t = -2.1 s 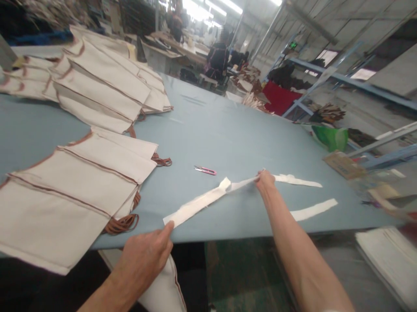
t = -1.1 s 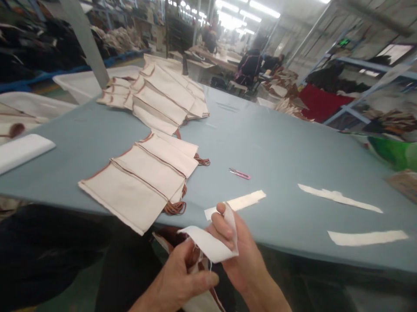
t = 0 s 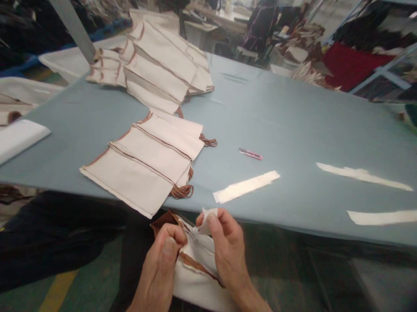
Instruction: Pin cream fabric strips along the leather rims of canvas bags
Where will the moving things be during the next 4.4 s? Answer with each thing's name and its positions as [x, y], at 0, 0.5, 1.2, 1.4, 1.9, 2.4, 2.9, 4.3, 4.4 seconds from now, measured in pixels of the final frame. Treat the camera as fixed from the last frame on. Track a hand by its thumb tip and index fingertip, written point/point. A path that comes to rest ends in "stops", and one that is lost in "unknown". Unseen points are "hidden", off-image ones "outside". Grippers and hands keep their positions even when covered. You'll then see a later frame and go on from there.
white fabric strip: [207, 222] [182, 250] [198, 278] [196, 275] [191, 257] [191, 251] [191, 261] outside outside
canvas bag with brown leather rim: [192, 269] [179, 274] [173, 269] [175, 267] [175, 263] [176, 261] [176, 259] [178, 297] [179, 299]
left hand: [176, 234]/[185, 248] [177, 254]/[168, 275] [181, 242]/[177, 266] [178, 237]/[175, 267] [178, 240]/[175, 268] [176, 234]/[178, 258] [182, 254]/[183, 267] [163, 271]/[178, 279] [163, 272]/[181, 278]
right hand: [209, 216]/[201, 230] [183, 243]/[183, 258] [192, 267]/[198, 274] [187, 262]/[195, 270] [184, 247]/[193, 258] [187, 241]/[191, 250] [179, 249]/[192, 251] [173, 272]/[195, 271] [174, 274]/[193, 271]

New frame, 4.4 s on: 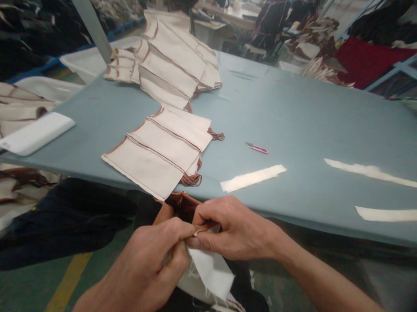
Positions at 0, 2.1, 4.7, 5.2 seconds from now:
white fabric strip: [211, 270] [216, 278] [200, 268] [205, 297]
canvas bag with brown leather rim: [192, 260] [200, 269] [202, 257] [216, 276]
left hand: [178, 237]/[194, 242] [189, 252]/[178, 284] [160, 226]/[157, 235] [199, 231]/[211, 245]
right hand: [188, 240]/[204, 239] [216, 243]/[217, 254] [235, 233]/[237, 248] [229, 233]/[243, 236]

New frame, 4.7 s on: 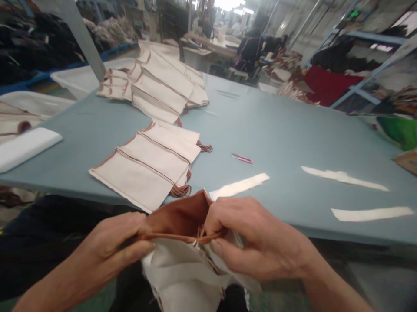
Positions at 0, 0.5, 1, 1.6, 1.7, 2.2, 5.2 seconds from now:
white fabric strip: [188, 276] [190, 300] [182, 290] [174, 282] [173, 281] [169, 283] [164, 263]
canvas bag with brown leather rim: [189, 264] [201, 280] [188, 269] [181, 267] [180, 267] [175, 268] [166, 261]
left hand: [149, 238]/[145, 248] [186, 239]/[197, 251] [178, 239]/[180, 254] [176, 236]/[177, 253] [178, 238]/[175, 252] [180, 246]/[170, 263] [170, 231]/[168, 247]
right hand: [219, 237]/[220, 250] [213, 237]/[224, 238] [188, 257]/[200, 239] [190, 236]/[196, 237] [188, 237]/[193, 238] [185, 240]/[189, 247] [186, 236]/[185, 241]

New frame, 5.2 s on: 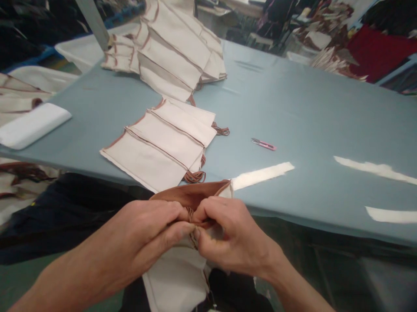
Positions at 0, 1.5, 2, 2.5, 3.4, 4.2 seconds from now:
canvas bag with brown leather rim: [182, 256] [193, 262] [205, 264] [207, 265] [225, 248] [217, 247]
left hand: [185, 223]/[184, 239] [201, 237]/[180, 260] unknown
right hand: [204, 229]/[203, 235] [201, 242]/[223, 244] [234, 226]/[239, 220] [247, 224]/[254, 225] [234, 214]/[240, 219] [223, 221]/[228, 224]

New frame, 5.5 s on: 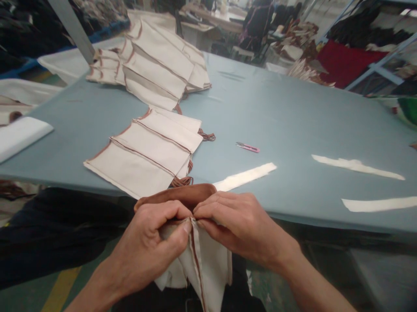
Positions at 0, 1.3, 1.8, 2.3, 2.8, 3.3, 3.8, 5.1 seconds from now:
canvas bag with brown leather rim: [194, 254] [190, 253] [187, 255] [188, 255] [192, 253] [188, 248] [190, 252] [186, 252]
left hand: [184, 221]/[188, 237] [177, 224]/[171, 243] [173, 228]/[176, 241] unknown
right hand: [196, 218]/[197, 228] [191, 228]/[192, 225] [193, 228]/[191, 232] [193, 237]/[194, 238] [189, 232]/[189, 234] [200, 236]/[198, 242] [200, 236]/[198, 246] [197, 240]/[197, 252]

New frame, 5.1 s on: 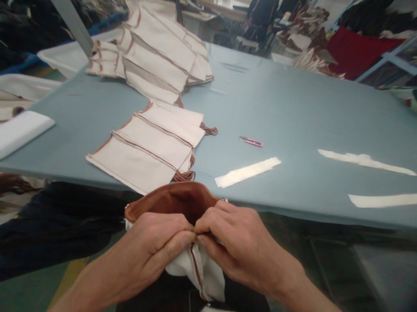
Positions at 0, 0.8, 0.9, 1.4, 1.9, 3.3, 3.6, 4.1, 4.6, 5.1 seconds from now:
canvas bag with brown leather rim: [188, 244] [202, 239] [210, 240] [216, 251] [212, 253] [206, 258] [211, 257] [211, 266] [211, 274] [210, 271]
left hand: [189, 229]/[176, 258] [161, 217]/[173, 217] [169, 215]/[177, 217] [202, 220]/[203, 228] [194, 216]/[199, 226] [191, 231]/[189, 256] [191, 228]/[190, 253] [194, 238]/[198, 263] [197, 257]/[195, 279] [185, 241]/[183, 259]
right hand: [199, 233]/[199, 244] [228, 205]/[241, 217] [227, 209]/[243, 221] [213, 221]/[224, 228] [205, 220]/[215, 224] [199, 237]/[211, 237] [208, 229]/[215, 231] [211, 249]/[218, 240] [208, 264]/[214, 255] [205, 245]/[217, 249]

